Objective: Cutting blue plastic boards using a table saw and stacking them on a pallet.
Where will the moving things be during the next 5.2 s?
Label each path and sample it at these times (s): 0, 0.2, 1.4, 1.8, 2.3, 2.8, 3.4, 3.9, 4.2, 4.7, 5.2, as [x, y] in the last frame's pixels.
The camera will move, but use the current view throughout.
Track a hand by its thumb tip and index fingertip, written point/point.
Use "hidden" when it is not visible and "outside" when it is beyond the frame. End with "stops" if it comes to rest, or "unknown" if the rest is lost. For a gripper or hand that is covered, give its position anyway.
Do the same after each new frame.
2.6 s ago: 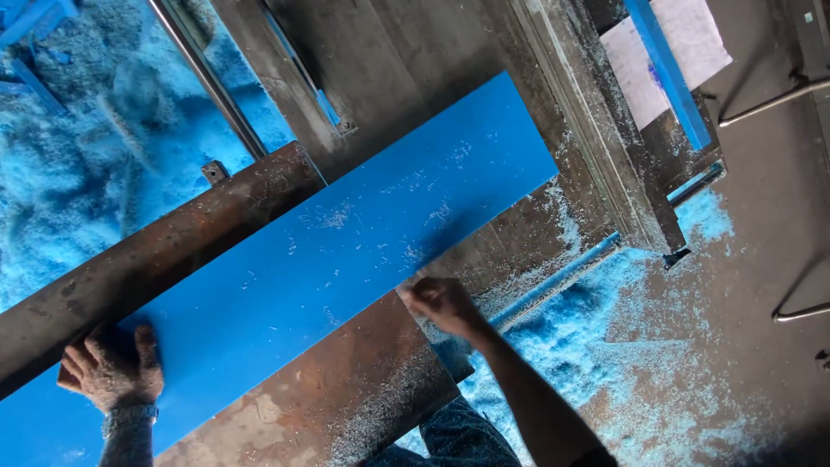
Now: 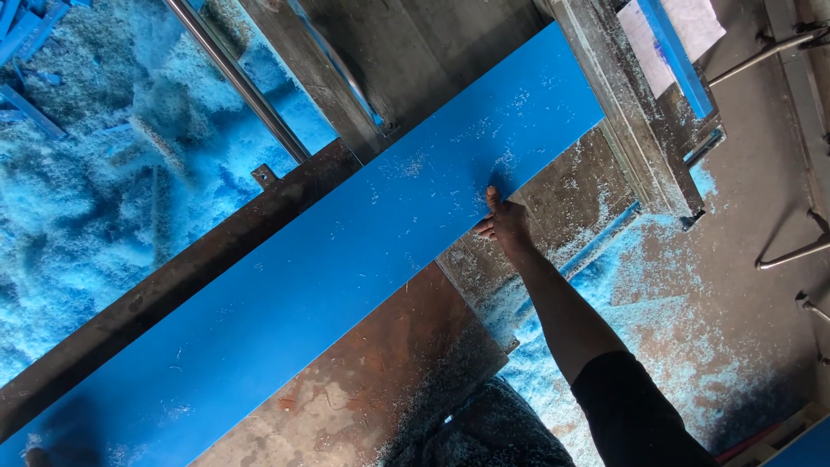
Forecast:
long blue plastic board: [279, 288] [280, 294] [324, 277] [329, 274] [335, 267] [332, 272] [336, 269] stops
rusty sliding saw table: [311, 376] [311, 376] [311, 376] [311, 376] [311, 376] [311, 376] [311, 376] [262, 419] [263, 417] stops
right hand: [489, 188]/[484, 218] [489, 187]/[484, 217] [511, 199]/[504, 130] stops

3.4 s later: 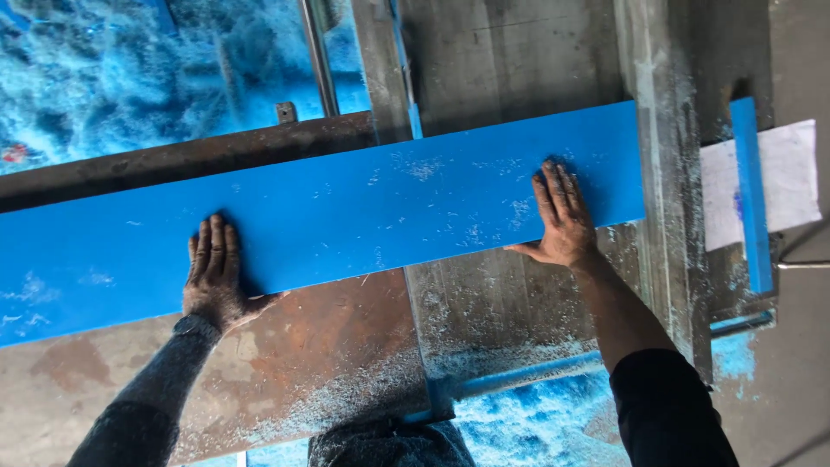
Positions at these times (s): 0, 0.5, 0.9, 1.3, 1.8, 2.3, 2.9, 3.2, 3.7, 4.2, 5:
long blue plastic board: [301, 223] [304, 223] [303, 224] [302, 222] [307, 221] [315, 218] [310, 219] [312, 215] [208, 215] [192, 254] [158, 335]
short blue plastic board piece: hidden hidden hidden hidden hidden hidden hidden [539, 169] [537, 115] [505, 30] hidden
rusty sliding saw table: [175, 324] [166, 333] [169, 332] [171, 330] [183, 327] [198, 331] [184, 341] [182, 343] [177, 314] [161, 316] [114, 435]
left hand: [282, 292]/[232, 226] [282, 291]/[234, 226] [282, 293]/[234, 225] [280, 292]/[234, 225] [280, 291]/[234, 223] [279, 287]/[231, 223] [283, 288]/[233, 221] [281, 288]/[232, 217] [259, 273]/[207, 207] [253, 309]/[205, 249] [305, 368]/[259, 321]
right hand: [504, 244]/[531, 179] [507, 245]/[531, 182] [507, 244]/[532, 182] [506, 245]/[532, 181] [505, 242]/[532, 178] [499, 243]/[533, 178] [506, 240]/[534, 176] [506, 235]/[535, 172] [515, 182]/[537, 118] [576, 140]/[583, 133] [383, 367]/[404, 335]

